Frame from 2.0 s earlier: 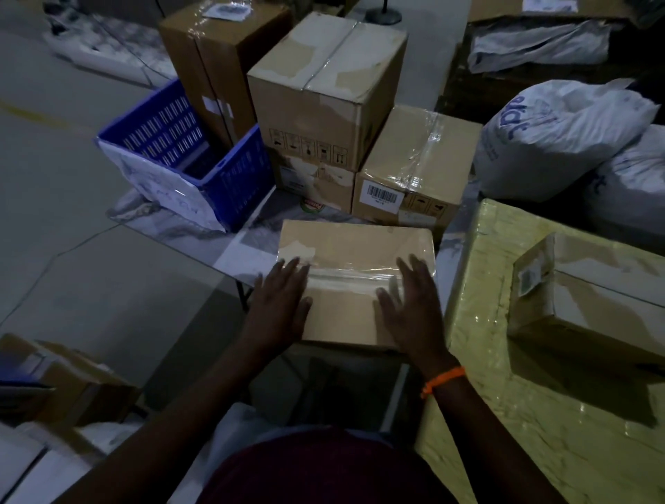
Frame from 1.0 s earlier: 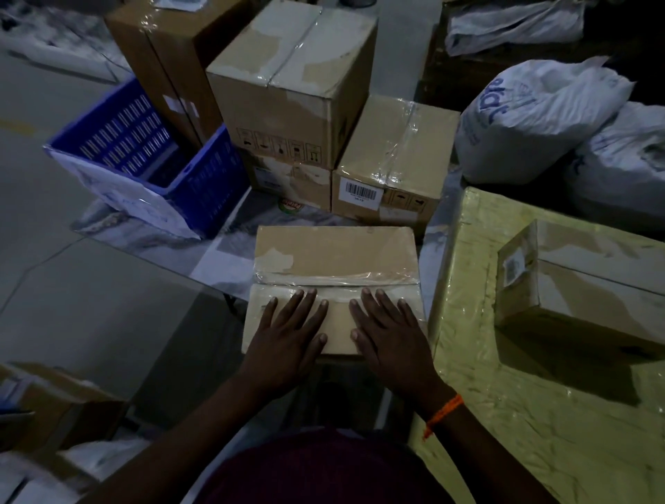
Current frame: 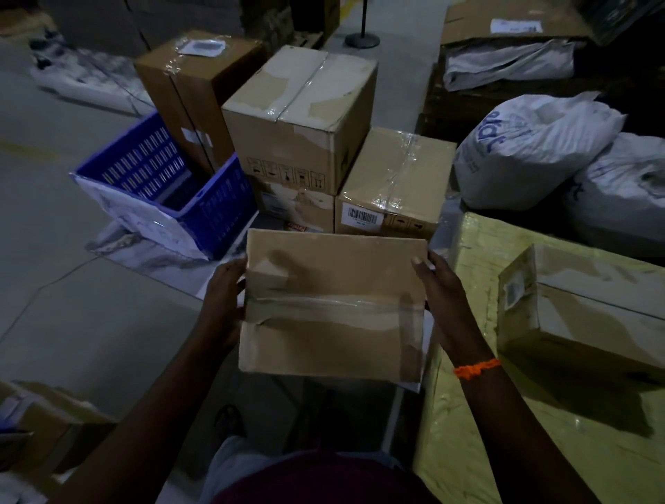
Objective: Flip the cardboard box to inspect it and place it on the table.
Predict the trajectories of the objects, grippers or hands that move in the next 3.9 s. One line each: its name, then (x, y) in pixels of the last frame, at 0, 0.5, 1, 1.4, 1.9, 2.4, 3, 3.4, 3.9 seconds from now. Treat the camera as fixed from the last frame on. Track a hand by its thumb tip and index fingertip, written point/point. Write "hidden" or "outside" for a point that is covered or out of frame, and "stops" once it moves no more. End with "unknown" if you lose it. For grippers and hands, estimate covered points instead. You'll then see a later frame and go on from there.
brown cardboard box with clear tape: (335, 306) (343, 291) (339, 283) (340, 282) (340, 284) (340, 282) (340, 287) (336, 320) (343, 304)
left hand: (251, 260)/(257, 258) (250, 260)/(258, 264) (257, 296)/(249, 285) (333, 285)/(334, 255) (323, 280)/(312, 243) (314, 284)/(302, 239) (268, 251)/(257, 245) (238, 248)/(251, 255) (262, 322)/(259, 312)
right hand: (413, 257)/(409, 249) (424, 262)/(430, 260) (415, 298)/(430, 282) (342, 283)/(344, 257) (358, 282)/(371, 248) (366, 280)/(388, 241) (409, 259)/(420, 252) (428, 269)/(411, 284) (425, 350)/(421, 319)

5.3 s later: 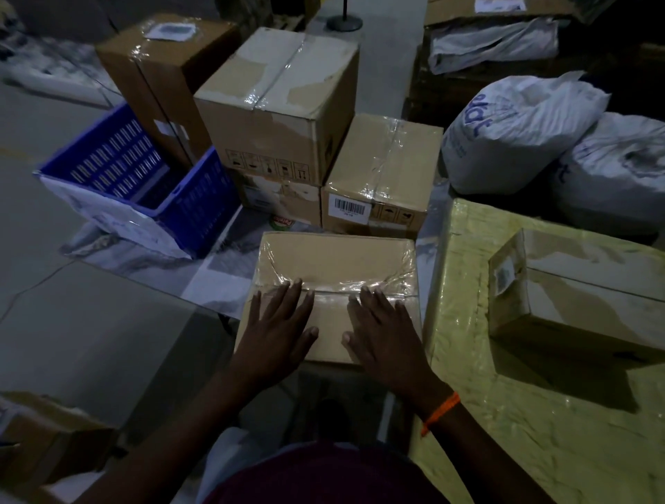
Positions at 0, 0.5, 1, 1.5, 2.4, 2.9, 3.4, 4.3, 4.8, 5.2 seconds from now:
brown cardboard box with clear tape: (332, 297) (334, 297) (350, 291) (286, 290) (295, 302) (308, 230) (315, 238) (317, 242) (317, 245) (266, 265)
left hand: (314, 328)/(309, 294) (306, 329)/(294, 294) (326, 332)/(302, 296) (293, 349)/(240, 272) (271, 281)/(238, 236) (254, 240)/(231, 225) (273, 230)/(259, 186) (289, 260)/(302, 230) (278, 230)/(263, 201) (185, 264)/(182, 247)
right hand: (348, 332)/(354, 300) (361, 328)/(372, 304) (399, 300)/(420, 274) (310, 295)/(302, 224) (344, 241)/(366, 237) (362, 212)/(384, 197) (351, 226)/(371, 193) (346, 256)/(343, 227) (361, 230)/(372, 204) (332, 293)/(347, 230)

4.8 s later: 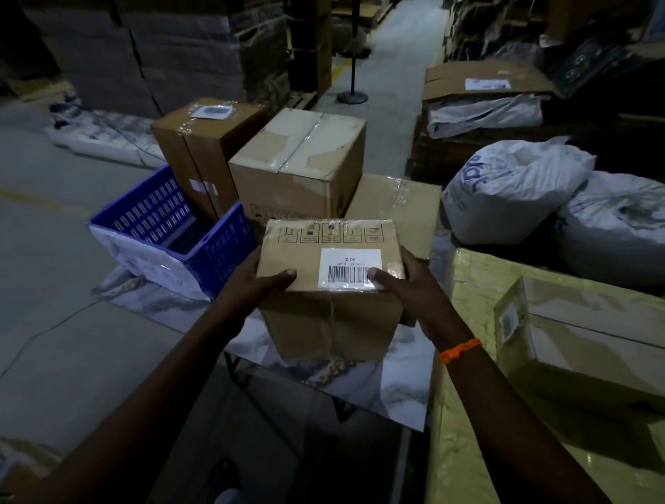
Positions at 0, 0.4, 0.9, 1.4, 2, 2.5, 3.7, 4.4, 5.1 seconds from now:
brown cardboard box with clear tape: (330, 286) (286, 303) (312, 354) (314, 357) (339, 319) (348, 297) (345, 295) (319, 316) (303, 345)
left hand: (297, 272)/(284, 247) (217, 300)/(214, 286) (227, 347)/(258, 355) (252, 314)/(260, 320) (255, 264)/(269, 265) (282, 291)/(269, 283) (321, 318)/(333, 293) (260, 331)/(254, 308) (258, 330)/(246, 313)
right hand: (369, 273)/(379, 251) (344, 330)/(358, 273) (364, 338)/(357, 337) (354, 308)/(356, 304) (404, 264)/(393, 262) (394, 289)/(411, 283) (367, 313)/(365, 291) (366, 333)/(376, 304) (342, 324)/(348, 306)

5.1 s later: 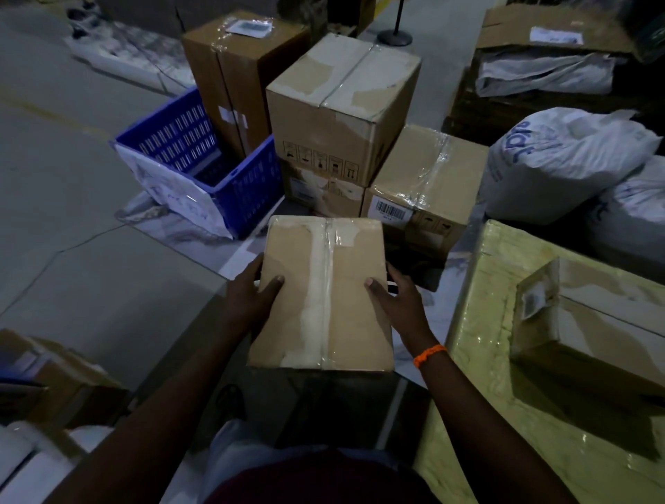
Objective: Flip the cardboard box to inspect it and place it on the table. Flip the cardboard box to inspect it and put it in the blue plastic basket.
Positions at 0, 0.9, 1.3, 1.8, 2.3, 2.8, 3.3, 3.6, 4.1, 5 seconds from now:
brown cardboard box with clear tape: (324, 294) (458, 279) (528, 190) (471, 128) (451, 124) (451, 123) (447, 137) stops
cardboard box with peeled patches and a hole: (592, 324) (592, 324) (592, 324) (592, 324) (592, 324) (592, 324) (624, 306) (652, 339) outside (536, 341)
left hand: (285, 272)/(271, 255) (401, 306)/(390, 251) (460, 232)/(450, 139) (418, 151)/(434, 105) (401, 149)/(416, 114) (397, 150)/(416, 120) (492, 278)/(508, 269) (547, 324)/(554, 313) (574, 366)/(562, 331) (429, 364)/(422, 326)
right hand: (368, 279)/(376, 262) (504, 351)/(533, 318) (596, 243)/(611, 220) (512, 149)/(522, 140) (492, 145)/(509, 136) (505, 148)/(506, 151) (528, 331)/(544, 319) (583, 394)/(598, 383) (654, 438)/outside (534, 420)/(591, 407)

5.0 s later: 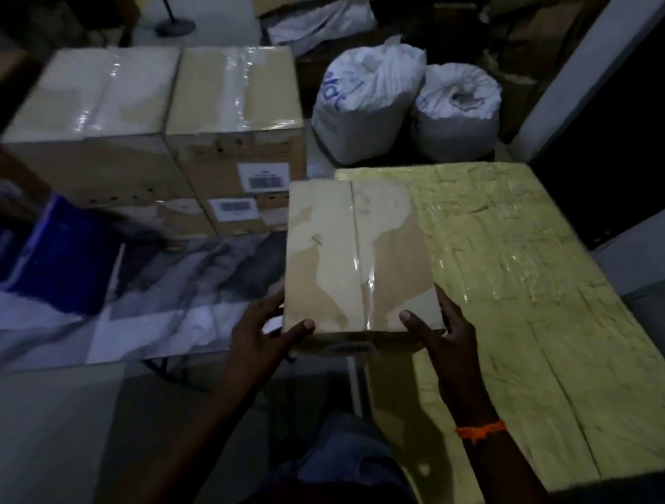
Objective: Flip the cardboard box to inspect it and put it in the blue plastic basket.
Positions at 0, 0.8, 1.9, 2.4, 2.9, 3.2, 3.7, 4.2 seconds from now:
cardboard box with peeled patches and a hole: (359, 262) (240, 308) (229, 264) (230, 275) (224, 278) (205, 295) (221, 314) (232, 315)
left hand: (310, 324)/(293, 296) (178, 356)/(162, 348) (169, 339)/(157, 317) (121, 357)/(120, 328) (110, 302)/(100, 273) (89, 365)/(59, 314) (125, 412)/(126, 392) (144, 389)/(145, 378)
right hand: (401, 315)/(427, 282) (281, 318)/(287, 289) (295, 262)/(280, 260) (294, 257)/(283, 261) (230, 223)/(233, 226) (226, 228)/(238, 254) (266, 323)/(270, 313) (275, 318)/(277, 312)

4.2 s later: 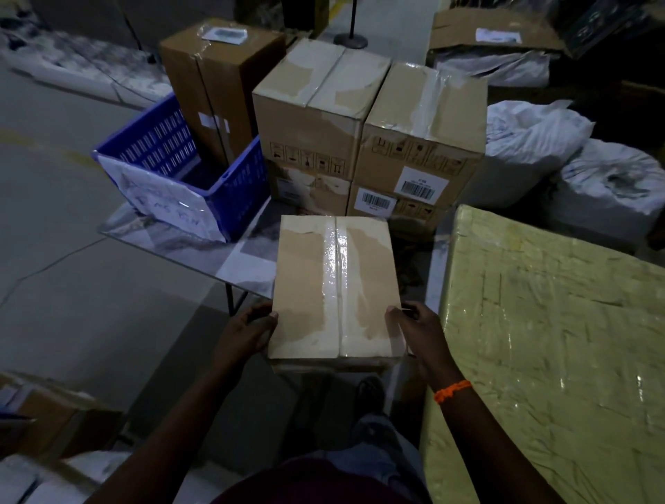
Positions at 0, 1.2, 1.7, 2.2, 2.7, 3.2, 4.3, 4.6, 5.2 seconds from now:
cardboard box with peeled patches and a hole: (337, 291) (391, 251) (403, 260) (313, 225) (306, 240) (340, 265) (347, 308) (348, 307) (348, 299)
left hand: (274, 313)/(277, 305) (316, 226)/(318, 233) (344, 239)/(331, 239) (310, 201)/(299, 186) (235, 213)/(233, 201) (266, 254)/(262, 241) (276, 309)/(277, 304) (281, 318)/(280, 311) (290, 258)/(289, 253)
right hand: (389, 308)/(391, 304) (478, 255)/(461, 257) (501, 271)/(471, 267) (364, 250)/(373, 238) (381, 259)/(383, 253) (416, 262)/(421, 255) (432, 308)/(424, 305) (418, 320)/(423, 313) (397, 253)/(402, 254)

